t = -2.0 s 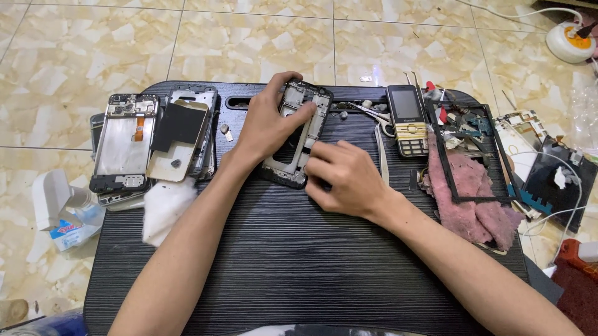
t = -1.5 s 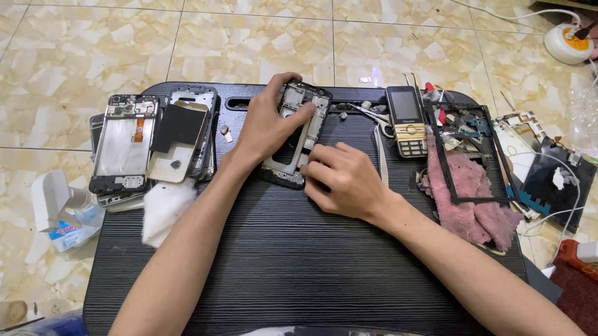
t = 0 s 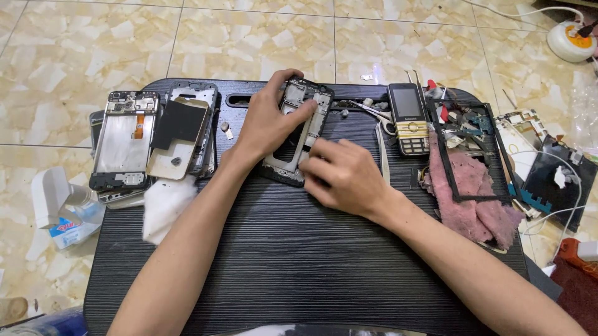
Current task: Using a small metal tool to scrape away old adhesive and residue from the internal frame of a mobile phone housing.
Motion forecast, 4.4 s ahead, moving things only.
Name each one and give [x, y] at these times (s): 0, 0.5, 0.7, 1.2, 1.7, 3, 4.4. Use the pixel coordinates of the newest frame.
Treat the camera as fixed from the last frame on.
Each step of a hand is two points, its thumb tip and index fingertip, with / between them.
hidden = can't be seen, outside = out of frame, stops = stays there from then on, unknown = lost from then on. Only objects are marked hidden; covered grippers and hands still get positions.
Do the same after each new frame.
right hand: [303, 169]/[305, 168] [301, 167]/[303, 166] [298, 172]/[303, 174] [300, 172]/[301, 170] [303, 168]/[300, 165] [303, 165]/[305, 162] [317, 160]/[315, 155]

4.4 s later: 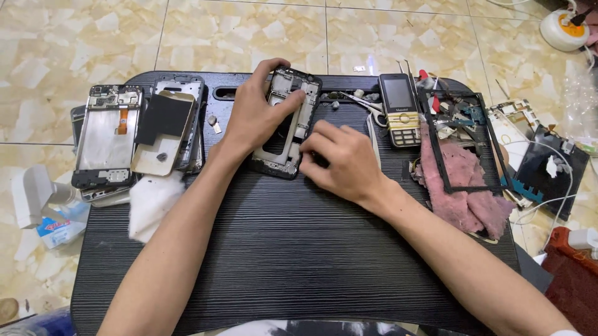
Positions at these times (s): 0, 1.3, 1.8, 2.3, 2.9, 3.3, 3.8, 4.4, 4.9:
right hand: [308, 154]/[307, 149] [291, 169]/[303, 171] [289, 166]/[304, 170] [291, 165]/[303, 167] [293, 166]/[305, 170] [295, 156]/[307, 159] [294, 160]/[306, 165] [298, 154]/[309, 160] [296, 155]/[305, 157]

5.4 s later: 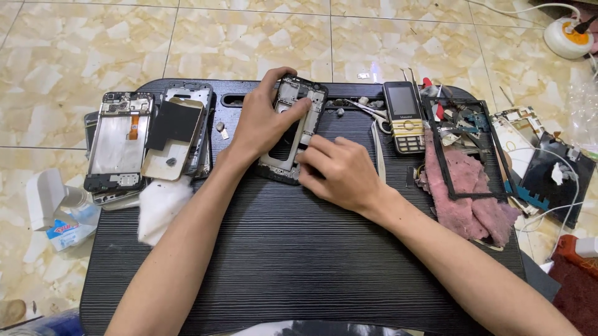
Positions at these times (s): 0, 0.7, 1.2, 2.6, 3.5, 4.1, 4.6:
right hand: [296, 163]/[306, 166] [296, 167]/[308, 171] [301, 158]/[306, 161] [300, 162]/[308, 163] [312, 145]/[311, 147] stops

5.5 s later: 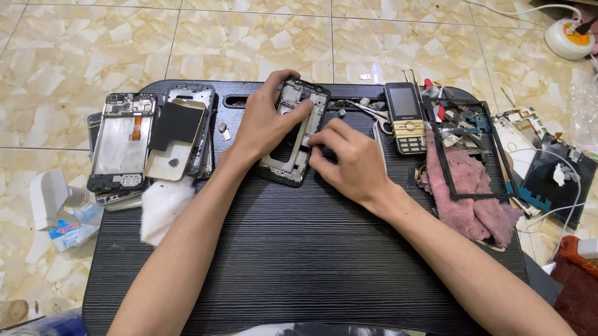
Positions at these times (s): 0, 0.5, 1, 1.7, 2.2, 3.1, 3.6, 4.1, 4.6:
right hand: [315, 146]/[312, 144] [311, 149]/[308, 148] [308, 152]/[307, 152] [311, 149]/[308, 148] [307, 155]/[303, 153] [314, 153]/[308, 145] [305, 149]/[305, 147] [308, 149]/[305, 146] [309, 150]/[306, 147]

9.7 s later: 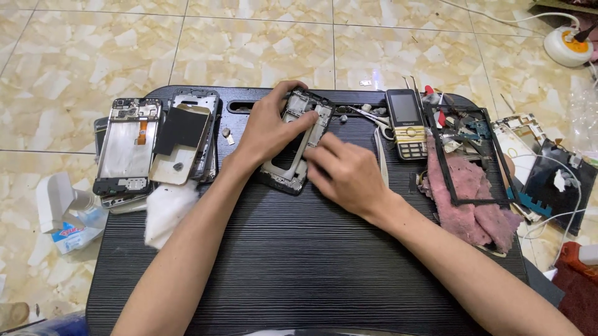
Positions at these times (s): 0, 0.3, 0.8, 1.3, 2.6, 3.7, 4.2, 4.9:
right hand: [306, 159]/[307, 158] [307, 158]/[306, 156] [308, 154]/[309, 154] [309, 155]/[311, 153] [316, 150]/[313, 144] [310, 147]/[306, 146] stops

